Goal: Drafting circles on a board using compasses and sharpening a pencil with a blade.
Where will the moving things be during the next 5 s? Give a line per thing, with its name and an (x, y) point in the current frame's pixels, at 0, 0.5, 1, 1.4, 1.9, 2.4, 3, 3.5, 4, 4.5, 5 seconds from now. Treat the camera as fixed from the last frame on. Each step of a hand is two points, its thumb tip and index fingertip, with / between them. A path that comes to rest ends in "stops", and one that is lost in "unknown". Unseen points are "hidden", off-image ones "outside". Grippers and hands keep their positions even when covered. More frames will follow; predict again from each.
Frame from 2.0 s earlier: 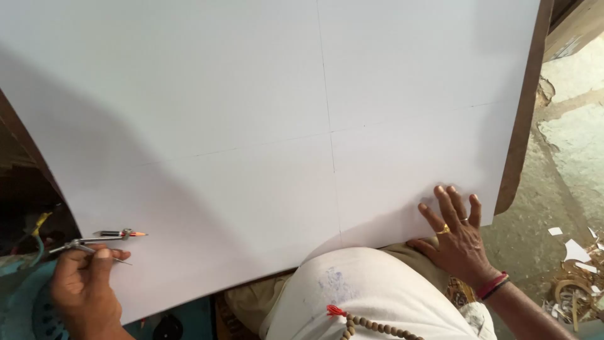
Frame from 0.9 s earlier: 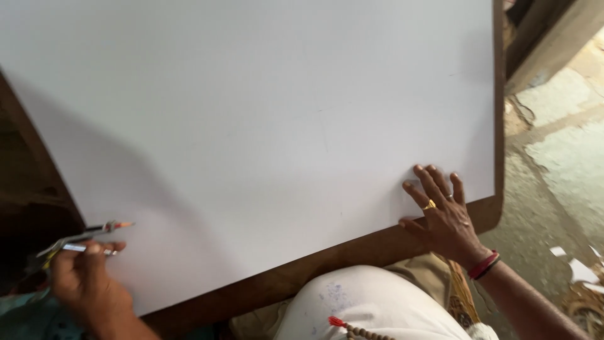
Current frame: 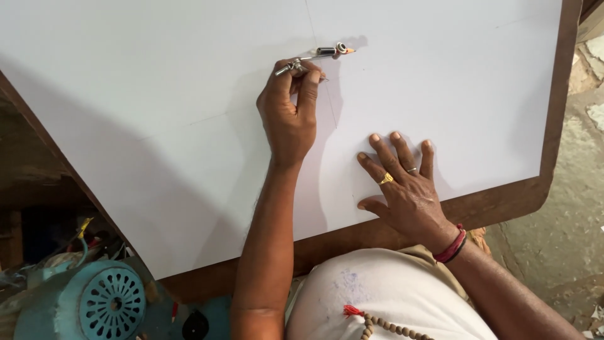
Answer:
small metal pencil compass: (314, 59) (317, 61) (318, 60) (317, 62) (339, 69) (356, 65) (354, 61) (357, 62) (357, 61) (358, 61) (361, 78)
left hand: (316, 70)/(317, 73) (318, 70)/(317, 74) (319, 70)/(318, 76) (318, 71)/(318, 77) (327, 72)/(325, 71) (342, 74)/(340, 67) (339, 72)/(339, 61) (339, 74)/(341, 63) (340, 74)/(342, 61) (340, 74)/(341, 62) (337, 76)/(343, 69)
right hand: (361, 206)/(363, 157) (361, 206)/(363, 156) (362, 206)/(363, 156) (361, 207)/(363, 157) (364, 202)/(365, 157) (372, 65)/(372, 39) (362, 72)/(367, 63) (363, 73)/(369, 65) (365, 71)/(369, 61) (365, 71)/(370, 60) (363, 99)/(373, 89)

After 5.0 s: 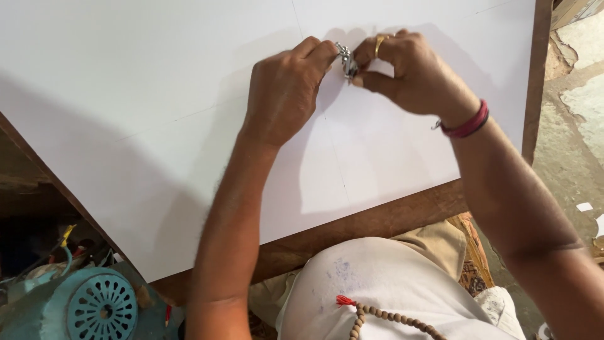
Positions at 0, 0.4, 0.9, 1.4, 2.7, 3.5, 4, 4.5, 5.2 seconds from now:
small metal pencil compass: (347, 59) (346, 89) (350, 86) (350, 45) (318, 55) (320, 68) (317, 88) (314, 98) (293, 86)
left hand: (323, 58)/(329, 51) (326, 79)/(334, 72) (332, 84)/(335, 74) (331, 62)/(330, 53) (325, 71)/(321, 68) (301, 113)/(287, 101) (323, 105)/(314, 98) (324, 109)/(318, 102) (292, 97)/(285, 93)
right hand: (350, 82)/(360, 71) (335, 112)/(339, 102) (344, 106)/(350, 98) (360, 50)/(367, 46) (345, 58)/(340, 51) (340, 50)/(350, 50) (314, 68)/(308, 68) (318, 83)/(303, 88) (295, 79)/(294, 73)

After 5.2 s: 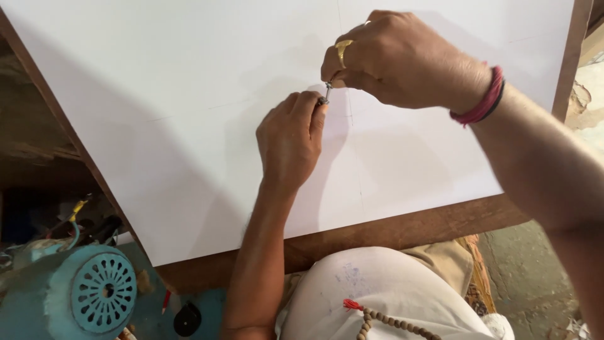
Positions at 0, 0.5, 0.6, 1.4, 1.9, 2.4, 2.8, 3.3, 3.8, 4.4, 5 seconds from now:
small metal pencil compass: (327, 93) (349, 60) (356, 58) (345, 92) (343, 80) (339, 72) (329, 68) (320, 70) (319, 70) (320, 70) (325, 100)
left hand: (324, 103)/(317, 99) (323, 56)/(328, 52) (325, 51)/(334, 48) (326, 102)/(325, 89) (308, 91)/(319, 87) (302, 83)/(310, 86) (308, 84)/(303, 84) (303, 86)/(300, 84) (299, 84)/(298, 85) (299, 82)/(298, 84) (330, 122)/(323, 119)
right hand: (332, 87)/(332, 81) (363, 62)/(364, 61) (369, 60)/(371, 59) (361, 91)/(359, 85) (351, 80)/(356, 66) (344, 86)/(345, 87) (337, 79)/(347, 87) (336, 79)/(336, 77) (335, 80)/(336, 79) (336, 79)/(335, 77) (341, 86)/(336, 85)

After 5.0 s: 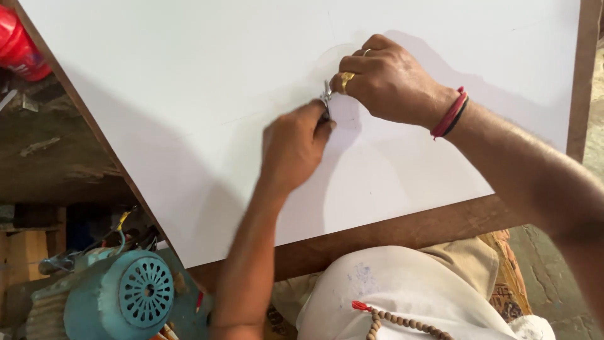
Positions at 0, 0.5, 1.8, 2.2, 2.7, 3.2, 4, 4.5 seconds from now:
small metal pencil compass: (327, 101) (337, 123) (332, 58) (359, 55) (369, 56) (369, 57) (384, 98) (393, 90)
left hand: (332, 122)/(325, 120) (354, 131)/(348, 134) (302, 60)/(304, 68) (333, 32)/(347, 35) (353, 57)/(359, 43) (352, 62)/(358, 58) (364, 83)/(365, 83) (368, 81)/(370, 79)
right hand: (342, 85)/(337, 84) (344, 100)/(339, 100) (347, 79)/(348, 75) (352, 83)/(354, 82) (355, 79)/(356, 79) (359, 99)/(360, 89) (372, 118)/(380, 120) (386, 108)/(393, 105)

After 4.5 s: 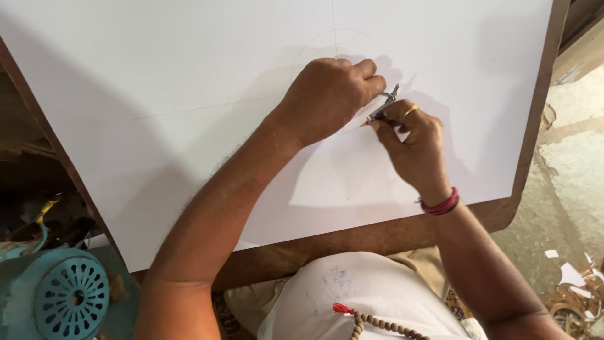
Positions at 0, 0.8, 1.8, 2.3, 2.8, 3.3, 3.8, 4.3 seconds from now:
small metal pencil compass: (384, 106) (357, 51) (365, 69) (366, 75) (357, 78) (357, 77) (356, 70) (239, 139)
left hand: (361, 93)/(365, 92) (351, 76)/(345, 74) (349, 77)/(348, 76) (352, 83)/(353, 78) (356, 84)/(354, 79) (354, 80)/(350, 78) (349, 74)/(349, 69) (244, 151)/(252, 158)
right hand: (374, 122)/(381, 120) (368, 33)/(369, 34) (400, 130)/(410, 107) (361, 74)/(364, 64) (355, 76)/(358, 70) (355, 73)/(359, 72) (363, 72)/(364, 58) (383, 118)/(393, 95)

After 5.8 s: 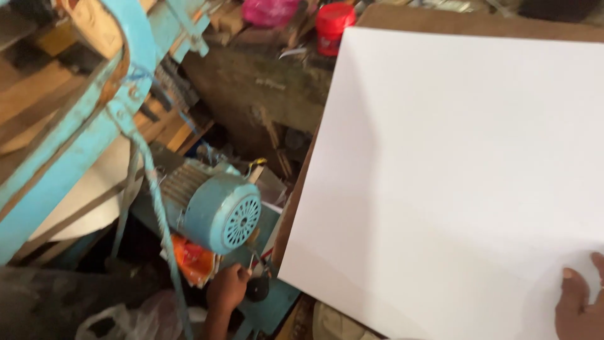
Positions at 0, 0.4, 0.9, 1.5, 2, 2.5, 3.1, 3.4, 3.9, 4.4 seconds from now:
large white paper sheet: (477, 184) (475, 198) (488, 219) (518, 217) (495, 181) stops
large wooden compass: (298, 23) (298, 23) (298, 23) (298, 23) (298, 23) (307, 23) (292, 13) outside (361, 52) (569, 126)
left hand: (250, 267)/(244, 270) (347, 290)/(344, 260) outside/(406, 310) (390, 314)/(404, 284) (356, 184)/(356, 161) (299, 56)/(281, 47) (275, 43)/(258, 29) (259, 38)/(238, 24) (306, 114)/(289, 113) (458, 186)/(444, 168)
right hand: (568, 277)/(587, 263) (556, 272)/(574, 267) (552, 270)/(572, 258) (559, 261)/(580, 247) (566, 240)/(589, 230) (554, 255)/(579, 245) (562, 257)/(583, 251) (561, 257)/(584, 253) (542, 254)/(565, 238) (533, 253)/(558, 245)

